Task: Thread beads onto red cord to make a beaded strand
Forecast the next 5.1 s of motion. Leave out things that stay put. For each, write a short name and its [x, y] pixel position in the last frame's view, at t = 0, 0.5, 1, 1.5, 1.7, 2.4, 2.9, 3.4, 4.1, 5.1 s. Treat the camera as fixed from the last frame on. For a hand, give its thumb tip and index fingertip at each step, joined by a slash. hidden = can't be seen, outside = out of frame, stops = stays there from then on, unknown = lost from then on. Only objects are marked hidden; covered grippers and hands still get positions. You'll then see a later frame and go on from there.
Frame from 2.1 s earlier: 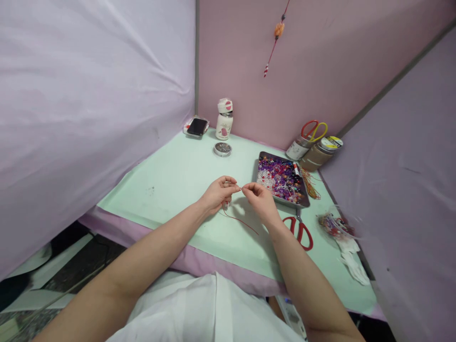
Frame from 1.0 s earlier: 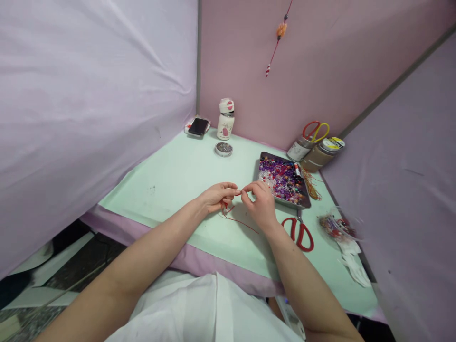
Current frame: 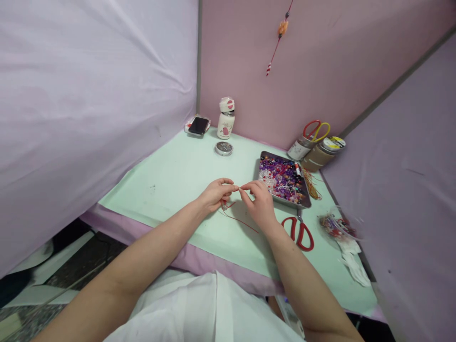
left hand: [240, 188]/[232, 183] [242, 187]/[234, 182] [241, 186]/[235, 180] [240, 187]/[236, 182] [242, 188]/[237, 183] [241, 185]/[234, 181] [240, 187]/[240, 188] [242, 189]/[241, 192] [241, 186]/[241, 188] [228, 178]/[231, 171]
right hand: [243, 190]/[241, 191] [242, 188]/[241, 192] [242, 189]/[242, 193] [243, 189]/[244, 194] [244, 188]/[245, 192] [240, 188]/[240, 192] [244, 188]/[245, 192] [245, 187]/[245, 192] [246, 188]/[247, 192] [254, 185]/[253, 184]

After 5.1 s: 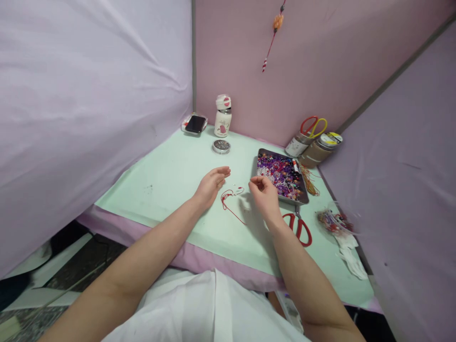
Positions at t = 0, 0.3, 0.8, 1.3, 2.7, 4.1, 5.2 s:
red cord with beads: [226, 198] [226, 198] [225, 197] [236, 189] [238, 191] stops
left hand: [225, 176]/[228, 169] [219, 173]/[219, 169] [218, 172]/[216, 168] [234, 182]/[232, 178] [242, 190]/[241, 184] [241, 186]/[240, 187] [242, 189]/[241, 191]
right hand: [251, 183]/[251, 181] [239, 202]/[240, 203] [227, 218]/[225, 222] [252, 179]/[251, 182] [242, 189]/[242, 190] [250, 182]/[250, 179] [261, 181]/[261, 177]

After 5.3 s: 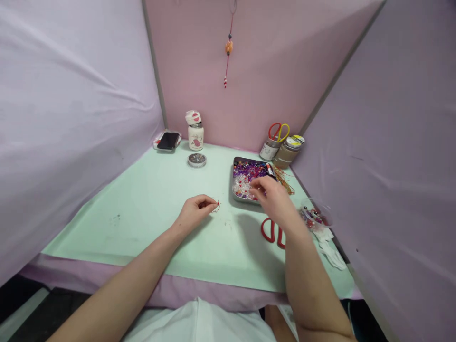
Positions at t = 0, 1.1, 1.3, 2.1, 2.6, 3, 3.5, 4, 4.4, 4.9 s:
small pale bead: hidden [245, 180] [226, 192] [213, 199] [213, 199] [213, 199] [212, 202] hidden hidden hidden
left hand: [217, 205]/[217, 207] [214, 201]/[214, 203] [212, 199]/[212, 200] [210, 200]/[211, 200] [209, 200]/[212, 201] [211, 201]/[213, 201] [213, 201]/[214, 204] [205, 197]/[209, 190] [212, 197]/[214, 195] [212, 199]/[213, 201]
right hand: [251, 188]/[248, 188] [247, 181]/[244, 183] [230, 188]/[230, 187] [215, 199]/[218, 196] [214, 201]/[217, 197] [214, 200]/[216, 198] [214, 202]/[213, 202] [222, 194]/[220, 197] [219, 196]/[218, 199] [220, 197]/[217, 198]

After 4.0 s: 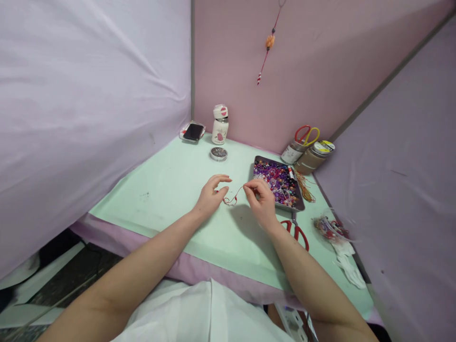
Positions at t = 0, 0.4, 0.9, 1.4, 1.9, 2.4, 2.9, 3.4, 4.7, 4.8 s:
small dark bead: hidden hidden hidden hidden [274, 181] [267, 175] [236, 189] stops
left hand: [228, 188]/[233, 182] [236, 189]/[237, 187] [235, 191]/[235, 194] stops
right hand: [246, 188]/[244, 190] [243, 189]/[241, 192] [243, 190]/[240, 191] [277, 178]/[275, 182] [277, 182]/[276, 181] [270, 177]/[266, 174] [241, 190]/[241, 188] stops

